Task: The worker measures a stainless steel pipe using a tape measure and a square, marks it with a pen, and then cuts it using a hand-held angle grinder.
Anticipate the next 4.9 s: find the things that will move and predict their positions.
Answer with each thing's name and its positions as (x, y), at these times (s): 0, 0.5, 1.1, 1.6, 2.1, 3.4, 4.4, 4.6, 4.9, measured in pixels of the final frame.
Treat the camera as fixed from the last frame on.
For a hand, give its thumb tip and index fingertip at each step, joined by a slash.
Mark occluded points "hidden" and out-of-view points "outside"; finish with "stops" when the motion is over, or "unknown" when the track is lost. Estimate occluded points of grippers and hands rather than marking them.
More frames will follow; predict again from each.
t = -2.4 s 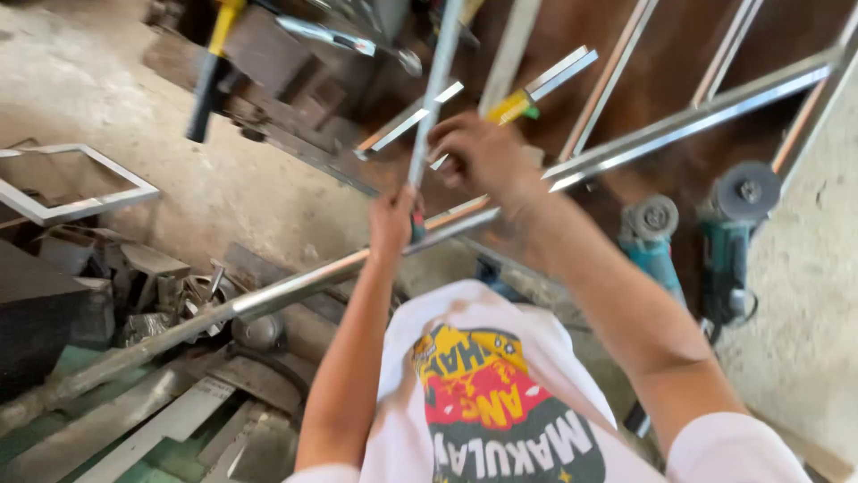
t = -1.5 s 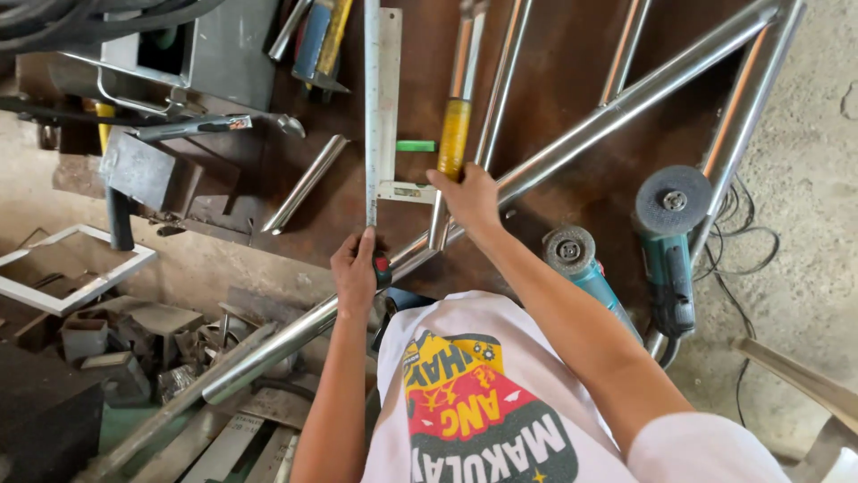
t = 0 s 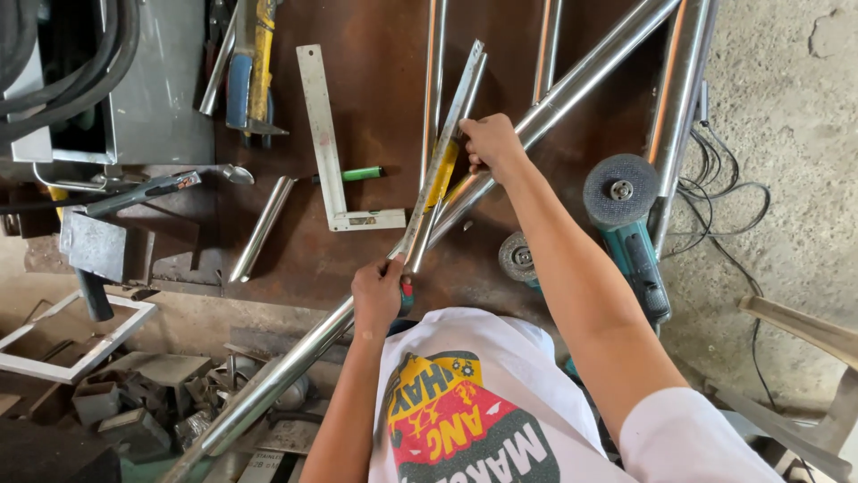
teal and red tape measure: (404, 291) (405, 295) (412, 300) (414, 301) (416, 303) (406, 293) stops
small white chalk piece: hidden hidden hidden hidden (490, 163) (437, 215) stops
right hand: (464, 125)/(463, 136) (462, 127)/(458, 133) (477, 143)/(476, 131) (486, 156)/(486, 140) (483, 166)/(478, 161) (439, 217)/(435, 210) stops

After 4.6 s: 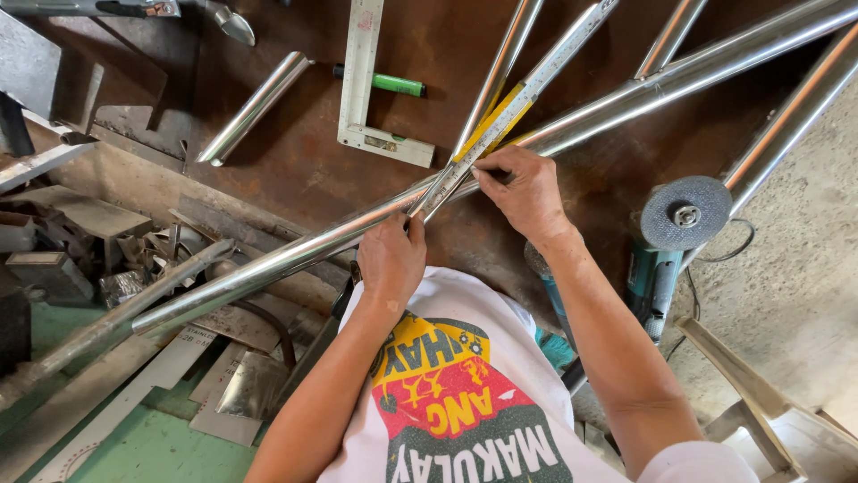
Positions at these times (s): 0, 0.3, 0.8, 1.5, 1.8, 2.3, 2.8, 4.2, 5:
short steel pipe with yellow wrap: (495, 119) (494, 120) (496, 121) (498, 118) (502, 115) (502, 118) (504, 117) (531, 110) (505, 106)
teal and red tape measure: (413, 241) (413, 242) (412, 241) (416, 244) (415, 244) (417, 246) (415, 243) (341, 228) (296, 151)
small white chalk piece: (473, 168) (473, 168) hidden hidden hidden hidden hidden hidden (300, 35)
left hand: (422, 217)/(414, 234) (423, 218)/(415, 233) (422, 217)/(414, 230) (422, 218)/(415, 229) (422, 218)/(416, 231) (422, 218)/(416, 228) (423, 217)/(417, 226) (332, 184)/(337, 209) (305, 151)/(277, 133)
right hand: (475, 174)/(474, 166) (477, 172)/(473, 165) (477, 180)/(479, 174) (475, 172)/(473, 166) (468, 167)/(471, 170) (481, 176)/(478, 169) (475, 172)/(477, 167) (442, 106)/(443, 95) (543, 99)/(533, 77)

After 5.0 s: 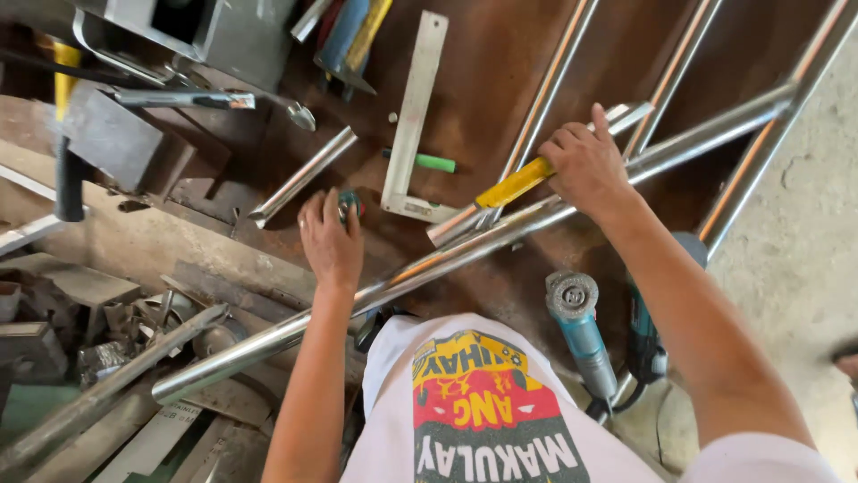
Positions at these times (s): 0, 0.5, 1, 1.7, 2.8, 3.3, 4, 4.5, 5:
short steel pipe with yellow wrap: (532, 176) (509, 184) (495, 218) (398, 242) (365, 227) (353, 224) (365, 233) (380, 232) (360, 234)
teal and red tape measure: (347, 207) (330, 204) stops
left hand: (356, 207)/(334, 191) (544, 190)/(534, 178) (513, 182)/(504, 196) (366, 198)/(417, 209) (321, 184)/(377, 184) (335, 194)/(403, 193) (337, 195)/(407, 211) (387, 205)/(379, 217) (332, 202)/(384, 198)
right hand: (558, 171)/(549, 154) (510, 238)/(511, 229) (515, 288)/(501, 287) (424, 306)/(431, 306) (431, 275)/(420, 284) (416, 329)/(442, 281) (408, 344)/(432, 319) (421, 314)/(426, 302) (438, 220)/(442, 214)

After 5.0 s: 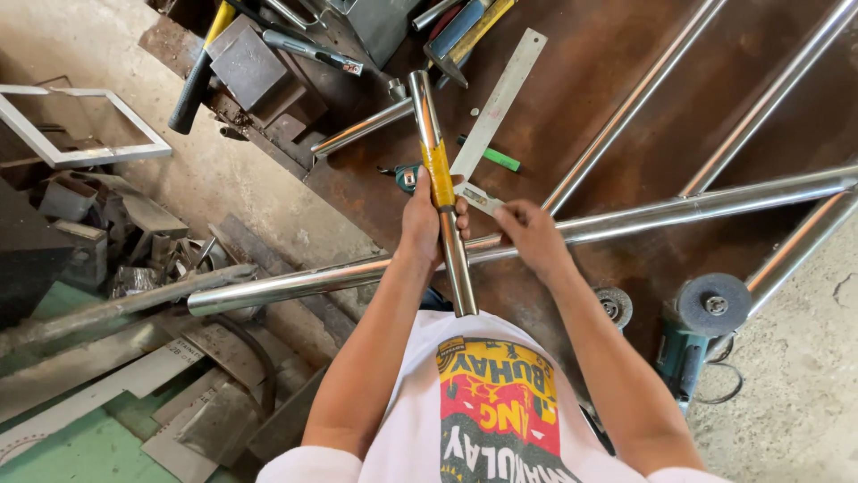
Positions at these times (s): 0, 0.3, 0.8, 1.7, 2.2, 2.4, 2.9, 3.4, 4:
short steel pipe with yellow wrap: (441, 189) (429, 190) (437, 193) (437, 202) (463, 157) (466, 152) (480, 164) (480, 163) (476, 171)
left hand: (417, 167)/(459, 179) (400, 166)/(443, 179) (410, 166)/(450, 180) (411, 188)/(458, 203) (492, 178)/(491, 178) (516, 181)/(494, 196) (530, 202)/(508, 222) (529, 196)/(505, 211) (524, 201)/(503, 221)
right hand: (498, 213)/(499, 213) (505, 178)/(515, 160) (511, 177)/(522, 165) (471, 169)/(485, 164) (455, 272)/(466, 267) (455, 268)/(472, 274) (466, 281)/(479, 294) (468, 292)/(478, 301) (469, 288)/(476, 297)

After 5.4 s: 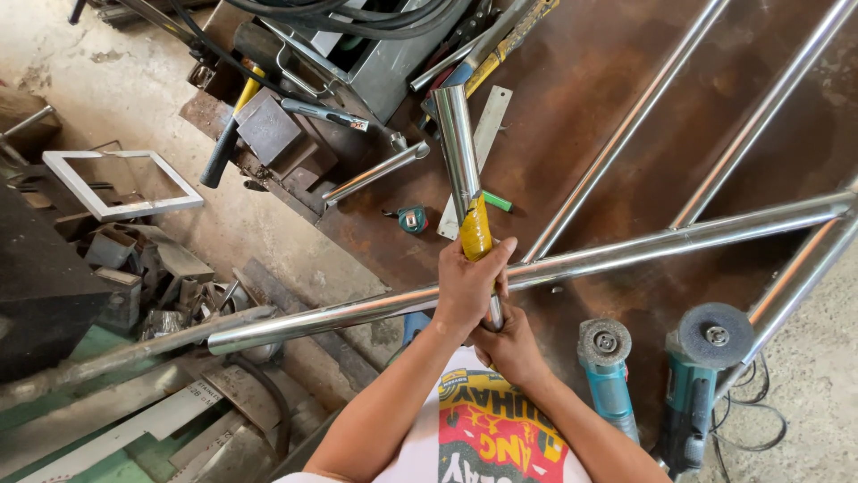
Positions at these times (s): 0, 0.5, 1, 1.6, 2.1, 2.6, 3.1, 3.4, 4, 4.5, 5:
short steel pipe with yellow wrap: (473, 217) (473, 216) (466, 212) (436, 217) (447, 219) (450, 221) (449, 220) (455, 222) (455, 229) (455, 229) (406, 240)
left hand: (512, 244)/(499, 264) (517, 249)/(499, 261) (504, 240)/(492, 256) (476, 239)/(462, 258) (483, 262)/(471, 266) (487, 256)/(482, 260) (485, 256)/(475, 257) (489, 254)/(477, 269) (489, 267)/(480, 265) (490, 261)/(482, 262) (379, 235)/(425, 258)
right hand: (469, 328)/(478, 335) (470, 332)/(479, 335) (459, 334)/(476, 339) (445, 331)/(465, 347) (459, 341)/(465, 342) (457, 338)/(466, 340) (461, 347)/(468, 346) (455, 342)/(471, 352) (461, 348)/(470, 348) (461, 346)/(468, 344) (494, 228)/(505, 222)

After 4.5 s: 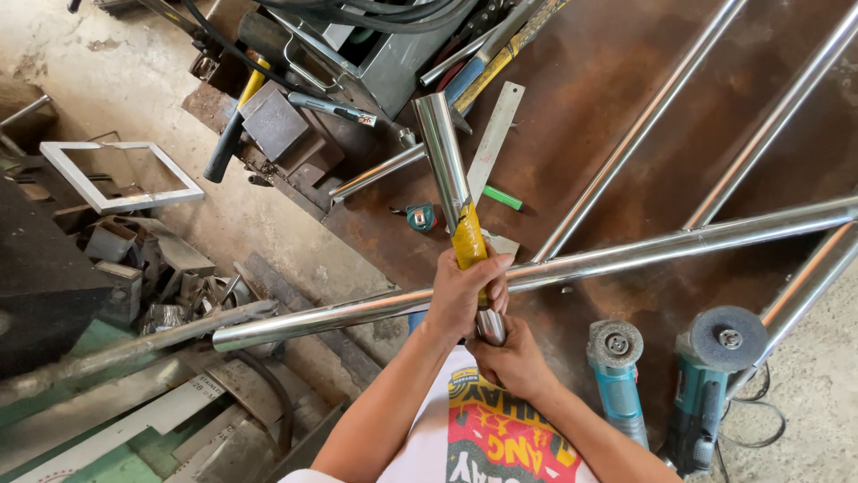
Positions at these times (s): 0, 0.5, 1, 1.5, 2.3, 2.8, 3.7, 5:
short steel pipe with yellow wrap: (466, 229) (416, 241) (451, 233) (517, 233) (540, 250) stops
metal try square: (487, 153) (487, 153) (476, 153) (541, 247) (568, 277) (575, 260) (585, 257) (613, 228)
left hand: (505, 263)/(496, 264) (389, 235)/(436, 259) (432, 221)/(462, 244) (501, 221)/(530, 239) (534, 236)/(541, 262) (555, 256)/(551, 266) (555, 253)/(550, 263) (546, 255)/(544, 270)
right hand: (472, 348)/(479, 346) (503, 227)/(514, 220) (484, 249)/(498, 230) (545, 358)/(563, 341) (528, 393)/(558, 387) (528, 399)/(558, 393) (532, 396)/(562, 392) (553, 330)/(581, 330)

